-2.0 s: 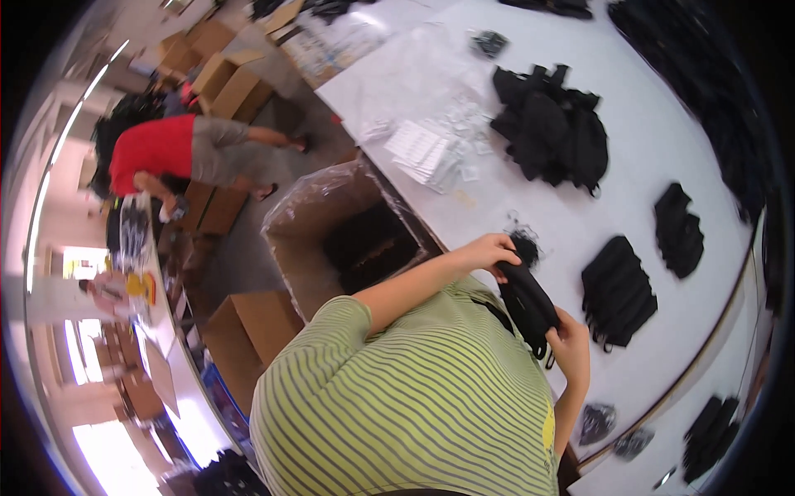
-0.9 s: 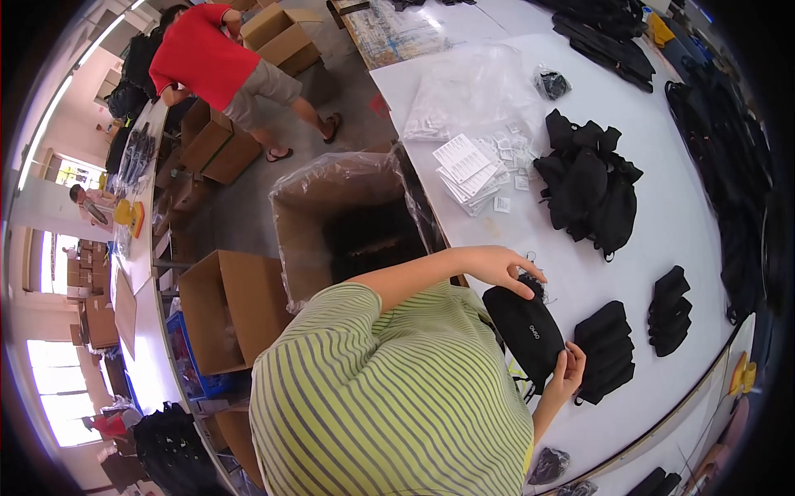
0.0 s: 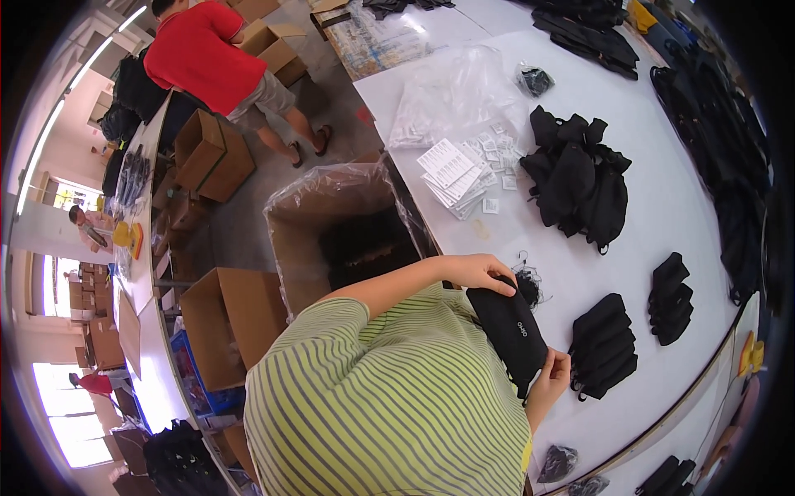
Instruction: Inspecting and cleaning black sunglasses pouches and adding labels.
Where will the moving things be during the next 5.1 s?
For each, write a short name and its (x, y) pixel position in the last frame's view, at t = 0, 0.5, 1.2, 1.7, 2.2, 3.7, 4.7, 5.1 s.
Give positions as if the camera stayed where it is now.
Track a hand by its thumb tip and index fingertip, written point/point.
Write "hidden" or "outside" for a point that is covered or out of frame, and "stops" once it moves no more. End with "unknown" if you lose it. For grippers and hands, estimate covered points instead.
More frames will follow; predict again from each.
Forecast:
black zippered sunglasses pouch: (511, 330) (513, 315) (520, 319) (591, 342) (613, 389) stops
dark gray card hang tag: hidden hidden hidden hidden hidden hidden (475, 163) (534, 258)
thin black tag string: hidden hidden hidden hidden hidden (552, 301) (542, 316) (544, 274)
left hand: (512, 294)/(511, 294) (514, 278)/(513, 280) (514, 288)/(521, 286) (530, 276)/(531, 269) (492, 285)/(494, 274) (505, 313)/(510, 307) (480, 170)/(473, 160) (545, 271)/(546, 257)
right hand: (553, 352)/(546, 352) (533, 339)/(548, 327) (553, 343)/(557, 333) (592, 366)/(607, 357) (586, 397)/(615, 397) (580, 295)/(570, 293) (553, 313)/(541, 320) (546, 276)/(541, 284)

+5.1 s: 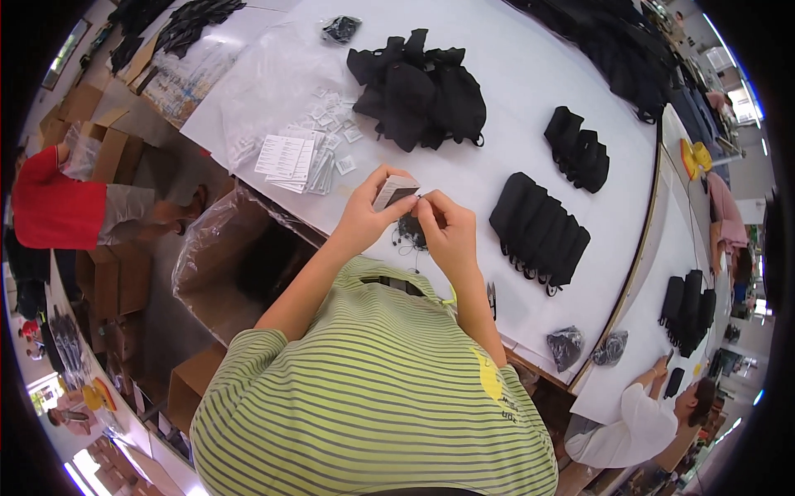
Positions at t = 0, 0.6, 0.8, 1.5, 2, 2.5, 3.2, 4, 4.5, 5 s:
black zippered sunglasses pouch: (407, 99) (407, 99) (407, 99) (407, 99) (413, 100) (400, 201) (397, 201) (402, 212) stops
dark gray card hang tag: (396, 192) (424, 212) (448, 213) (458, 205) (476, 231) (469, 239) (424, 241) (425, 230) (432, 219) (438, 219)
thin black tag string: (417, 201) (448, 209) (463, 214) (467, 192) (478, 247) (478, 249) (417, 238) (419, 241) (434, 230) (438, 234)
left hand: (414, 199)/(409, 185) (435, 217)/(444, 204) (446, 212)/(455, 212) (466, 177)/(461, 182) (412, 84)/(405, 79) (415, 181)/(428, 163) (403, 241)/(402, 235) (396, 218)/(393, 219) (426, 233)/(425, 230) (432, 237)/(428, 238)
right hand: (420, 202)/(420, 211) (447, 213)/(454, 208) (461, 221)/(466, 219) (468, 216)/(465, 223) (482, 240)/(480, 246) (481, 245)/(479, 250) (427, 241)/(431, 241) (432, 235)/(432, 229) (443, 224)/(440, 230) (444, 226)/(444, 237)

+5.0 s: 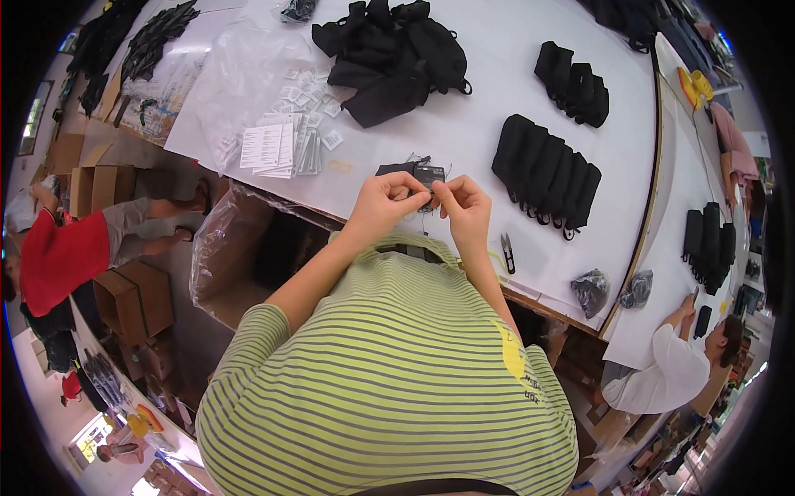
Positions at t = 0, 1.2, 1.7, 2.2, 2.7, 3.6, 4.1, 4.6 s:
black zippered sunglasses pouch: (397, 175) (445, 212) (412, 196) (409, 221) (380, 222) (392, 233) (425, 205) (420, 221)
dark gray card hang tag: (429, 176) (486, 130) (499, 170) (472, 233) (509, 236) (502, 183) hidden hidden
thin black tag string: (431, 192) (515, 159) (487, 162) (479, 205) (483, 207) hidden hidden hidden
left hand: (425, 196)/(422, 198) (431, 221)/(434, 211) (405, 195)/(404, 191) (394, 218)/(402, 207) (376, 229)/(373, 213) (390, 245)/(393, 232) (416, 218)/(421, 202) (393, 164)/(397, 161)
right hand: (436, 183)/(439, 195) (551, 138)/(541, 160) (514, 172)/(508, 174) (458, 240)/(448, 200) (532, 218)/(509, 219) (511, 180)/(493, 190) (452, 194)/(465, 202) (438, 231)/(447, 222)

